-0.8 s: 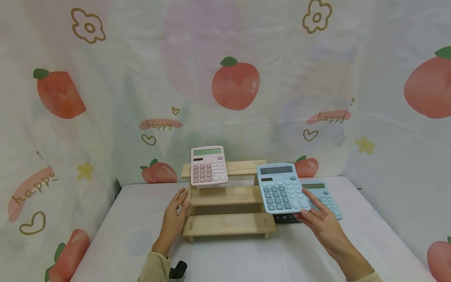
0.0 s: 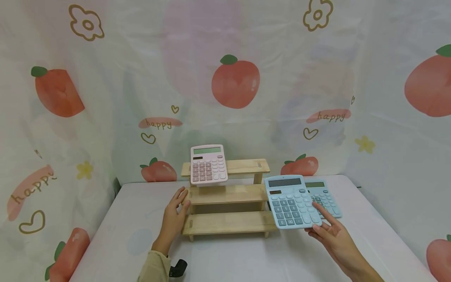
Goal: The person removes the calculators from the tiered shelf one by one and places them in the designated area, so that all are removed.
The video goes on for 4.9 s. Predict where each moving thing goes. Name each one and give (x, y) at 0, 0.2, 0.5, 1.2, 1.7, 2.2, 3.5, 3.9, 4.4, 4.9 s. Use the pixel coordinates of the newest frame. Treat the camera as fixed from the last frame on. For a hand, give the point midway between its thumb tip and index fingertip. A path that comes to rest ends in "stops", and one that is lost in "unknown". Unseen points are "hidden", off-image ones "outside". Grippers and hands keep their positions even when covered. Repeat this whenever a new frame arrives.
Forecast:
light blue calculator: (292, 202) (295, 206) (299, 211) (305, 225) (306, 231) (304, 237) (303, 241) stops
right hand: (320, 211) (322, 214) (325, 221) (331, 233) (332, 244) (330, 244) (330, 247) (332, 248) (335, 244) (330, 232)

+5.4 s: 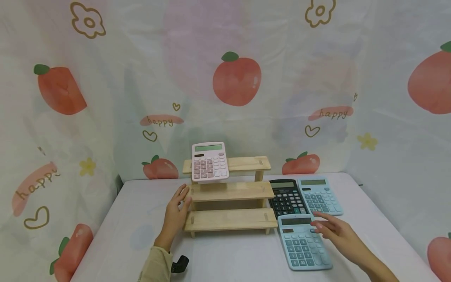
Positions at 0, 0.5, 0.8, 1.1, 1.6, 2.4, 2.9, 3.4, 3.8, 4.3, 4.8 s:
right hand: (320, 218) (304, 207) (297, 204) (292, 201) (283, 196) (265, 187) (249, 180) (239, 173) (236, 167) (232, 168) (231, 168)

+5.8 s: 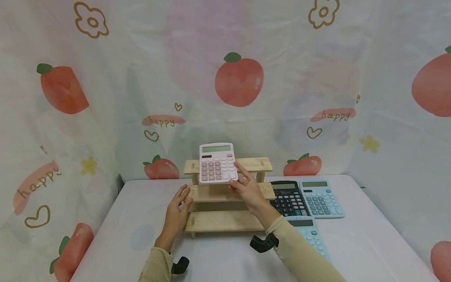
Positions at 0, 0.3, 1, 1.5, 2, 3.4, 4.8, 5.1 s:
pink calculator: (218, 163) (219, 163) (226, 168) (229, 172) (236, 174) (263, 187) (297, 193) (307, 195)
right hand: (240, 170) (242, 171) (249, 176) (253, 180) (260, 183) (290, 197) (325, 204) (334, 207)

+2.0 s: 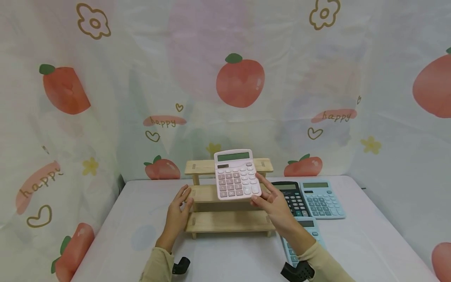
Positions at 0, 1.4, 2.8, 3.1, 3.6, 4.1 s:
pink calculator: (237, 175) (264, 188) (298, 193) (308, 196) (316, 202) (323, 206)
right hand: (261, 184) (291, 197) (326, 205) (335, 208) (344, 213) (350, 216)

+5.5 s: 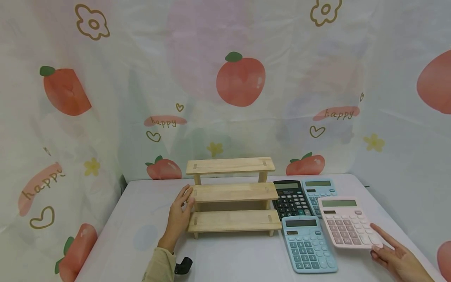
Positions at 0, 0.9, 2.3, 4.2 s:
pink calculator: (348, 222) (349, 233) (351, 237) (351, 239)
right hand: (377, 232) (379, 240) (385, 245) unknown

